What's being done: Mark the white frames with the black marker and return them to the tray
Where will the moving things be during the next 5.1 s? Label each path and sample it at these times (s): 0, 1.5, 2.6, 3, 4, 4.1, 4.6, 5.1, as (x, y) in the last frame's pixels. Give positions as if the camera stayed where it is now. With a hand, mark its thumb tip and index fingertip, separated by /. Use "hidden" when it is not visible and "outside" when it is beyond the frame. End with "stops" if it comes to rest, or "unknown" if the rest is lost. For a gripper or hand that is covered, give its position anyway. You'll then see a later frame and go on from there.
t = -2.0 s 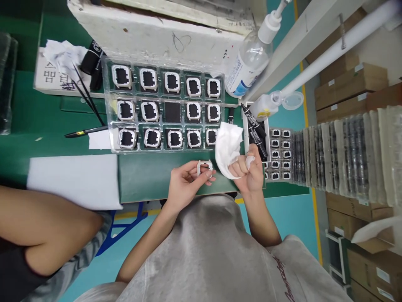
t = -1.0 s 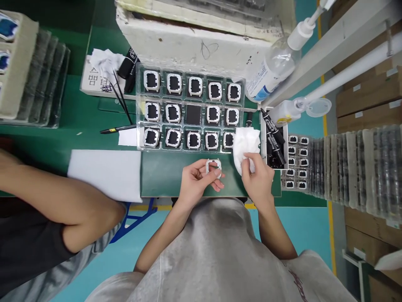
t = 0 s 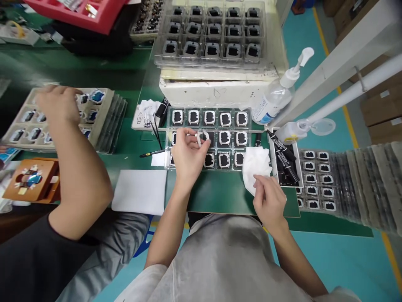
black marker: (277, 145) (277, 145) (277, 145) (278, 144) (272, 197) (262, 200) (253, 203) (251, 200)
white square frame: (224, 138) (224, 138) (227, 137) (227, 142) (224, 175) (223, 176) (224, 179) (225, 179)
left hand: (209, 142)/(198, 136) (228, 192)/(215, 204) (226, 139)/(222, 134) (230, 143)/(221, 146) (232, 175)/(225, 169) (233, 175)/(226, 169) (232, 179)/(226, 174) (228, 180)/(229, 178)
right hand: (260, 184)/(252, 177) (253, 181)/(248, 175) (266, 175)/(264, 173) (283, 151)/(280, 148) (260, 199)/(269, 187) (246, 202)/(254, 196) (234, 189)/(239, 183) (230, 184)/(235, 188)

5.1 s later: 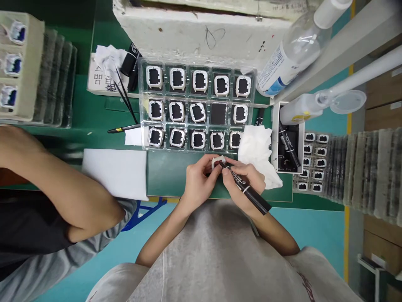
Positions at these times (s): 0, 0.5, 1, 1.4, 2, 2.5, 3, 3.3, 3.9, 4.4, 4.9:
black marker: (248, 190) (249, 190) (244, 194) (251, 188) (241, 196) (244, 193) (245, 194) (248, 192) stops
right hand: (223, 170)/(229, 175) (225, 169)/(229, 175) (222, 172)/(224, 175) (225, 168)/(230, 173) (221, 173)/(221, 177) (221, 171)/(224, 174) (222, 171)/(224, 176) (225, 170)/(227, 174) stops

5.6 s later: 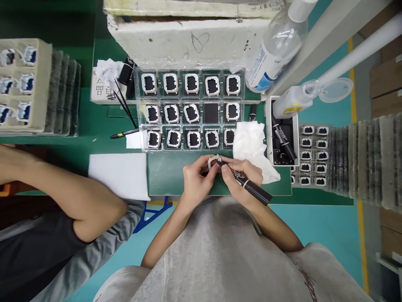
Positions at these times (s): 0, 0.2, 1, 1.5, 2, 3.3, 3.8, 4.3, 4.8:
black marker: (248, 185) (249, 185) (247, 194) (250, 198) (247, 190) (262, 180) (295, 199) (264, 200) (281, 196)
white square frame: (214, 162) (214, 162) (211, 164) (210, 165) (214, 163) (217, 113) (215, 113) (213, 113) (211, 113)
white square frame: (232, 111) (232, 111) (232, 111) (232, 111) (232, 111) (232, 111) (232, 111) (234, 113) (205, 163)
left hand: (219, 164)/(219, 160) (222, 163)/(219, 160) (221, 163)/(217, 164) (222, 167)/(216, 166) (227, 166)/(219, 165) (218, 110)/(220, 113) (234, 119)/(226, 114) (230, 117)/(228, 110) (212, 164)/(206, 149)
right hand: (223, 166)/(226, 172) (223, 166)/(226, 172) (221, 177)/(226, 179) (223, 181)/(227, 184) (223, 172)/(228, 174) (244, 158)/(249, 159) (279, 174)/(286, 176) (246, 180)/(248, 181) (263, 175)/(265, 178)

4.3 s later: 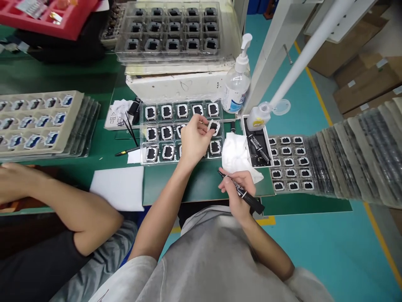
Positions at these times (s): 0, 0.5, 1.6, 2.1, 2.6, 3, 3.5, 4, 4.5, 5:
black marker: (242, 193) (254, 187) (241, 189) (237, 196) (224, 195) (225, 195) (225, 195) (226, 195) (223, 198) (223, 197)
white square frame: (214, 128) (192, 168) (198, 177) (203, 175) stops
left hand: (211, 130)/(208, 125) (197, 167)/(194, 157) (202, 179)/(196, 172) (211, 175)/(207, 171) (208, 177)/(208, 175) (208, 179)/(207, 176) (206, 178)/(207, 175) stops
right hand: (225, 177)/(228, 179) (238, 170)/(241, 174) (227, 181)/(229, 178) (219, 183)/(221, 184) (207, 181)/(204, 180) (207, 180)/(205, 180) (208, 179)/(206, 181) (209, 180)/(207, 181) (207, 180)/(204, 183) (206, 181)/(204, 182)

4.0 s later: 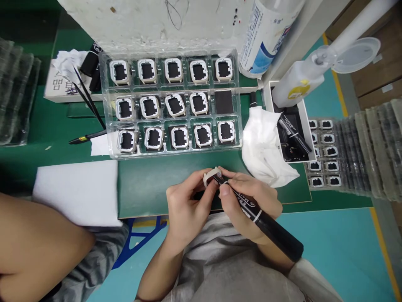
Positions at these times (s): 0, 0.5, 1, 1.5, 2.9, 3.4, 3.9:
black marker: (260, 217) (256, 225) (256, 223) (260, 220) hidden (267, 240) (266, 245)
white square frame: (212, 177) (212, 178) (211, 179) (211, 180) (210, 180) (205, 186) (203, 187)
left hand: (215, 180)/(217, 175) (214, 182)/(216, 177) (214, 183)/(216, 179) (214, 184)/(216, 179) (219, 181)/(219, 178) (216, 188)/(214, 186) (215, 189)/(210, 187)

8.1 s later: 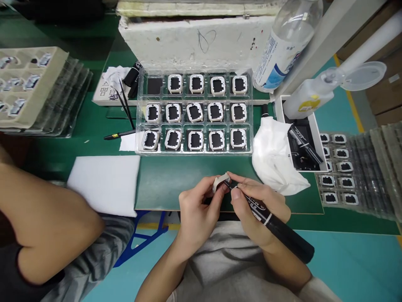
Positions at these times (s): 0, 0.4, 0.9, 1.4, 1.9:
left hand: (223, 185)/(227, 183) (224, 187)/(226, 186) (224, 188)/(226, 187) (225, 188)/(226, 187) (231, 187)/(227, 182)

